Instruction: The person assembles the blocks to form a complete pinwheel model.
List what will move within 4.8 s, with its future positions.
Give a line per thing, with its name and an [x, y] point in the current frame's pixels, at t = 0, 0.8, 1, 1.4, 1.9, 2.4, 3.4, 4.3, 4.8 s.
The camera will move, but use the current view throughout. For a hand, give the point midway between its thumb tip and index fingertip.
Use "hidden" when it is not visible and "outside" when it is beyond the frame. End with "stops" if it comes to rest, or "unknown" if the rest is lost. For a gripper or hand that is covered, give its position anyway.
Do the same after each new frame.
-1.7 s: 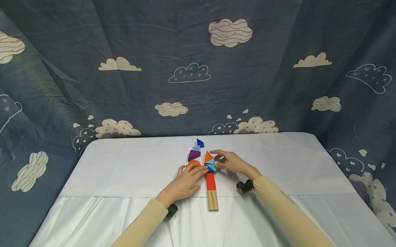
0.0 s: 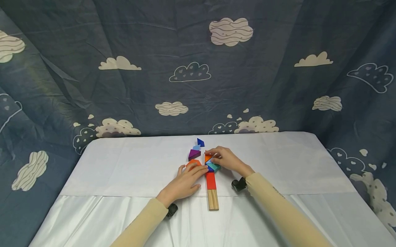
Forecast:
purple triangle block: [194, 154] [194, 154] [194, 154] [194, 154] [194, 154] [194, 154] [190, 153] [185, 153] hidden
orange triangle block: [194, 163] [194, 163] [194, 163] [194, 163] [194, 163] [192, 163] [189, 164] [183, 162] [183, 162]
right hand: [213, 157] [213, 158] [213, 158] [215, 157] [220, 157] [219, 162] [216, 169] [216, 169] unknown

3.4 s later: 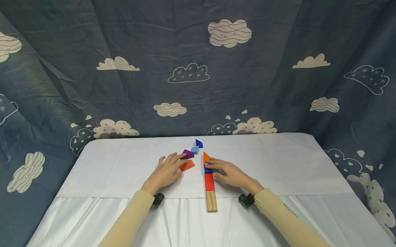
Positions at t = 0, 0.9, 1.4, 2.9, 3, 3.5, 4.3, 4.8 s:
left hand: [191, 165] [195, 153] [203, 149] stops

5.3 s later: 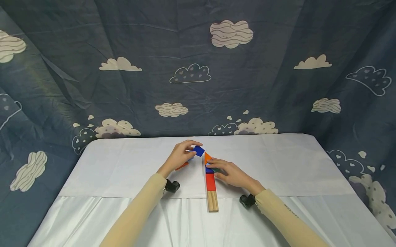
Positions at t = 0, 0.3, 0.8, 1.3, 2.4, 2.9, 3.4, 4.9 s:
dark blue triangle block: [199, 151] [196, 153] [198, 158] [200, 162] stops
left hand: [205, 149] [204, 151] [205, 157] [207, 160] [203, 164] [204, 165] [204, 167] [198, 160]

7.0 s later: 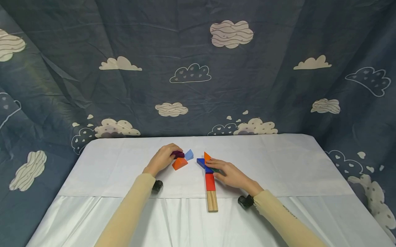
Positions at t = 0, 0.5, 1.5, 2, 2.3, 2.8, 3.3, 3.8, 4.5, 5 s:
purple triangle block: [178, 154] [183, 154] [196, 167] [197, 166] stops
left hand: [184, 152] [189, 152] [202, 165] [197, 169] [199, 169] [200, 168] [205, 166] [203, 167] stops

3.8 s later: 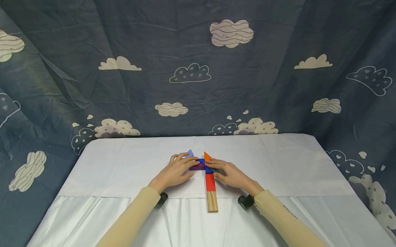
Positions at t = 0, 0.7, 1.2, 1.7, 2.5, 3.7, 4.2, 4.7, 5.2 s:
light blue triangle block: [190, 153] [190, 153] [190, 153] [190, 153] [190, 155] [182, 153] [178, 151] [180, 154] [185, 159]
left hand: [203, 167] [201, 169] [201, 170] [201, 170] [198, 156] [190, 152] [188, 152] [188, 155] [194, 159]

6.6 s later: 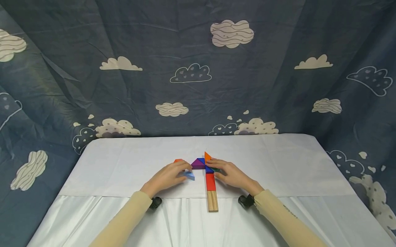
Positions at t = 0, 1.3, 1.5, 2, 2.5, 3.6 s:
light blue triangle block: [189, 176] [201, 170] stops
left hand: [196, 174] [204, 175] [206, 175] [205, 174] [189, 165] [188, 169]

